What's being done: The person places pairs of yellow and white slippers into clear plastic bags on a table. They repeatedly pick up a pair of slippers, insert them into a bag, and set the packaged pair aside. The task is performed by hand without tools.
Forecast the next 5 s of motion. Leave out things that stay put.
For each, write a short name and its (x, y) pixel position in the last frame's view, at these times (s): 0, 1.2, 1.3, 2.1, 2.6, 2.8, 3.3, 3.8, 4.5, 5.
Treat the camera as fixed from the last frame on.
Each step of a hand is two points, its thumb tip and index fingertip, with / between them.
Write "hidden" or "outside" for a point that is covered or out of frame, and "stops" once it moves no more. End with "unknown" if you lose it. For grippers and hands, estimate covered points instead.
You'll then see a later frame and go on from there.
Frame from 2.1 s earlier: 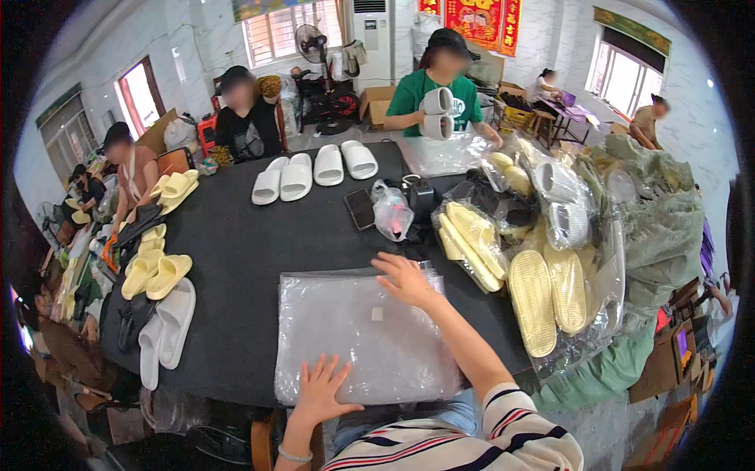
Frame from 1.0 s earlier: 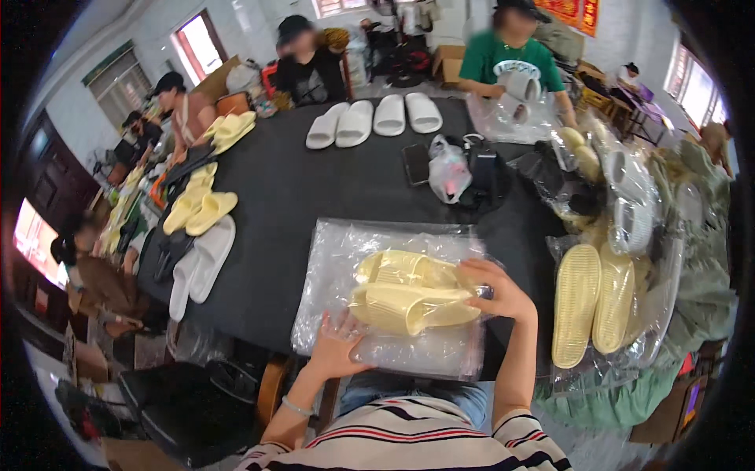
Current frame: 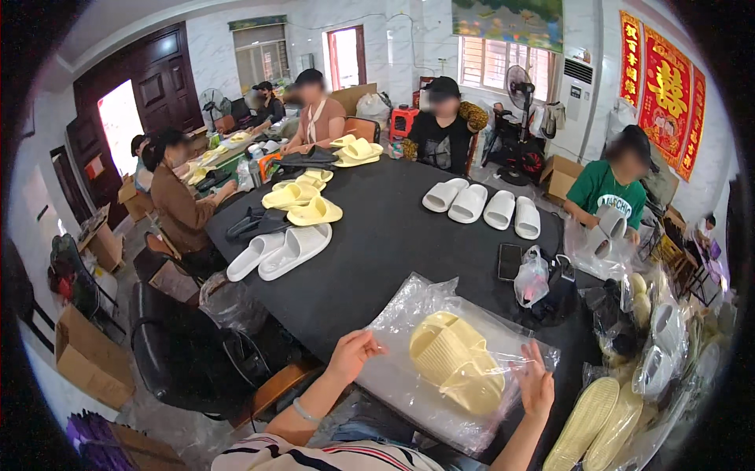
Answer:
pair of yellow slippers: (455, 360) (461, 359) (469, 365) (612, 345) (532, 310) (507, 280) (477, 296) stops
clear plastic bag: (453, 353) (432, 364) (433, 365) (441, 360) (445, 361) (447, 364) stops
left hand: (366, 332)/(374, 341) (364, 345)/(363, 337) (363, 347)/(363, 338) (354, 346)/(360, 340) (372, 345)/(379, 331) (377, 350)/(382, 332) (384, 358)/(379, 333) (383, 355)/(377, 333) (403, 382)/(392, 345) (406, 383)/(395, 346)
right hand: (553, 373)/(531, 360) (502, 372)/(493, 345) (516, 379)/(506, 353) (647, 358)/(649, 345) (556, 304)/(555, 269) (525, 276)/(523, 240) (522, 361)/(522, 344) (459, 451)/(448, 441) (447, 360)/(452, 340) (427, 357)/(429, 332)

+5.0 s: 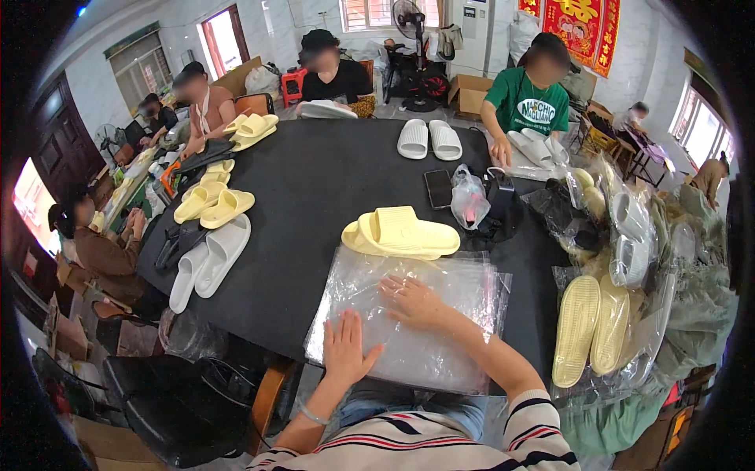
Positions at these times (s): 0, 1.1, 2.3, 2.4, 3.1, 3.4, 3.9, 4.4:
pair of yellow slippers: (399, 235) (399, 235) (432, 225) (432, 220) (323, 228) (296, 250) (282, 292) (284, 290)
left hand: (381, 346)/(354, 314) (367, 353)/(344, 324) (377, 223)/(395, 199) (374, 214)/(391, 190) (266, 213)/(259, 179) (248, 261)/(246, 234) (237, 304)/(238, 291) (262, 286)/(277, 267)
right hand: (390, 312)/(381, 287) (505, 278)/(506, 263) (409, 327)/(402, 303) unknown

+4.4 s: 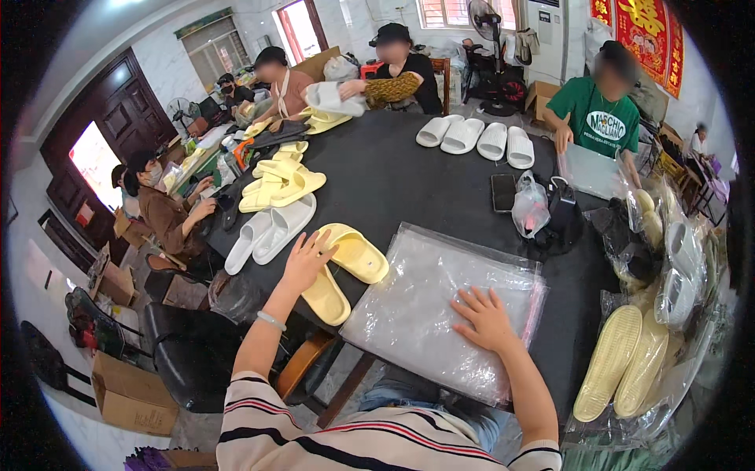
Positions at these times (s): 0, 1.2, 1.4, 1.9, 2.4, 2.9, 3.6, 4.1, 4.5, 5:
pair of yellow slippers: (337, 270) (336, 278) (335, 278) (318, 267) (256, 190) (251, 195) stops
pair of yellow slippers: (623, 361) (623, 361) (623, 361) (623, 361) (623, 361) (623, 361) (623, 361) (615, 364) (615, 353) (484, 296)
clear plastic bag: (623, 370) (623, 370) (623, 370) (623, 370) (623, 370) (623, 370) (623, 370) (613, 368) (615, 355) (491, 305)
left hand: (317, 261)/(335, 246) (323, 282)/(325, 274) (326, 281)/(329, 276) (306, 261)/(306, 257) (284, 214)/(280, 202) (392, 307)/(390, 283) (386, 304)/(383, 280) (386, 304)/(382, 280) (388, 305)/(385, 281) (390, 308)/(388, 282)
right hand: (456, 327)/(453, 302) (457, 328)/(454, 302) (456, 327)/(453, 302) (459, 327)/(456, 303) (458, 328)/(456, 303) (453, 326)/(453, 301) (631, 347)/(654, 341) (626, 381)/(649, 390) (615, 386)/(641, 372) (485, 366)/(467, 344)

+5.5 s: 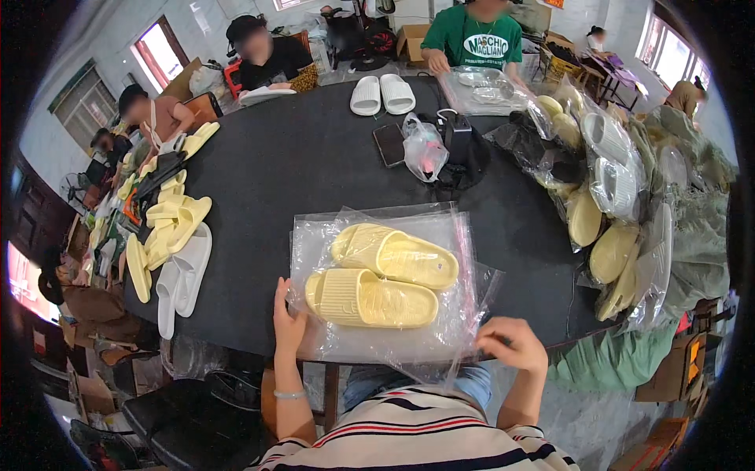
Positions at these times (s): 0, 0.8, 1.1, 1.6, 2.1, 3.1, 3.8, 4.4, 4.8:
pair of yellow slippers: (380, 277) (378, 284) (379, 285) (385, 286) (428, 299) (526, 292) (301, 165) (266, 151) (266, 151)
clear plastic bag: (395, 292) (384, 298) (387, 298) (391, 301) (416, 308) (391, 296) (381, 282) (388, 284) (384, 290)
left hand: (300, 308)/(286, 280) (278, 318)/(276, 314) (291, 315)/(282, 302) (318, 304)/(310, 287) (332, 293)/(325, 279) (311, 284)/(309, 287) (319, 286)/(317, 290) (319, 285)/(315, 283) (299, 278)/(297, 279)
right hand: (475, 344)/(472, 339) (485, 289)/(458, 302) (430, 311)/(409, 293) (421, 304)/(419, 296) (442, 313)/(439, 303) (606, 315)/(602, 317) (255, 119)/(265, 115) (333, 207)/(309, 174) (452, 256)/(456, 228)

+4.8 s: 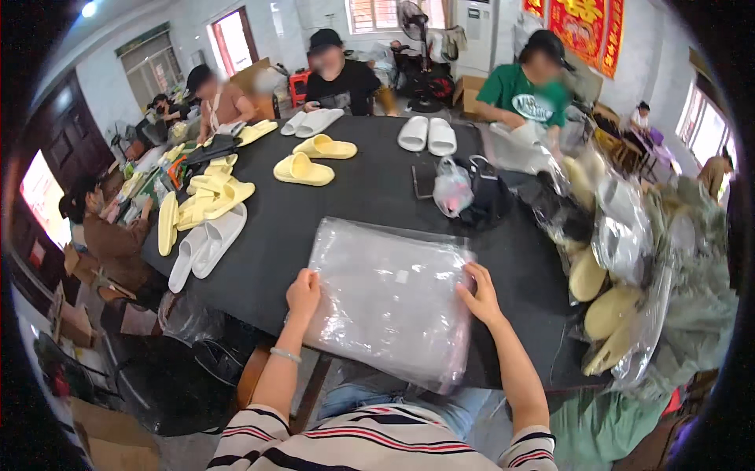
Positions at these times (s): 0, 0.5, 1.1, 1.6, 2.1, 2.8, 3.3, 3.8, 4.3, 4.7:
pair of white slippers: (621, 226) (621, 226) (621, 226) (621, 226) (621, 226) (621, 226) (621, 226) (619, 225) (619, 200) (567, 205)
clear plastic bag: (621, 224) (621, 224) (621, 224) (621, 224) (621, 224) (621, 224) (621, 224) (621, 223) (618, 196) (567, 201)
left hand: (314, 275)/(311, 276) (305, 267)/(305, 273) (303, 269)/(301, 276) (297, 299)/(291, 289) (303, 310)/(287, 292) (343, 289)/(334, 266) (336, 288)/(328, 265) stops
right hand: (455, 286)/(463, 262) (445, 293)/(450, 286) (431, 365)/(409, 335) (436, 368)/(412, 337) (435, 369)/(412, 337) (434, 366)/(409, 337) (483, 278)/(499, 251) (616, 262)/(647, 250) (620, 240)/(644, 214) (572, 257)/(600, 224)

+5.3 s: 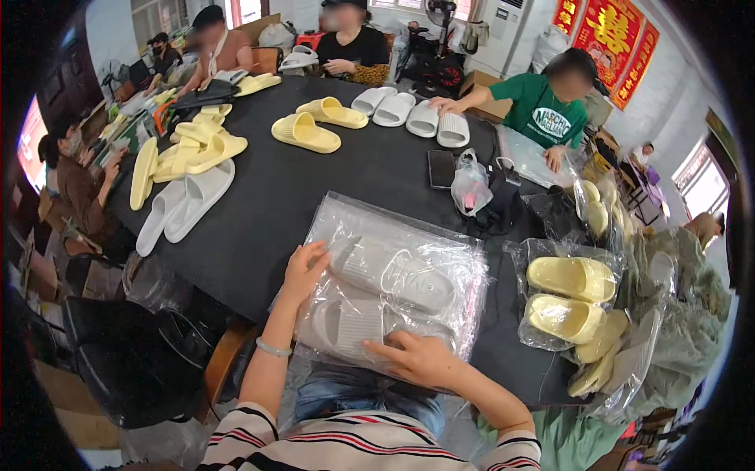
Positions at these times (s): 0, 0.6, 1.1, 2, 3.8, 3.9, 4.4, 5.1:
left hand: (323, 255)/(323, 246) (338, 225)/(334, 228) (327, 209)/(331, 213) (330, 205)/(331, 208) (301, 276)/(302, 257) (314, 272)/(316, 254) (313, 274)/(317, 258) (317, 272)/(321, 260)
right hand: (388, 370)/(365, 342) (485, 286)/(478, 300) (480, 297)/(491, 295) (489, 271)/(486, 281) (446, 313)/(435, 313) (441, 302)/(431, 298) (425, 314)/(415, 297) (464, 326)/(463, 316)

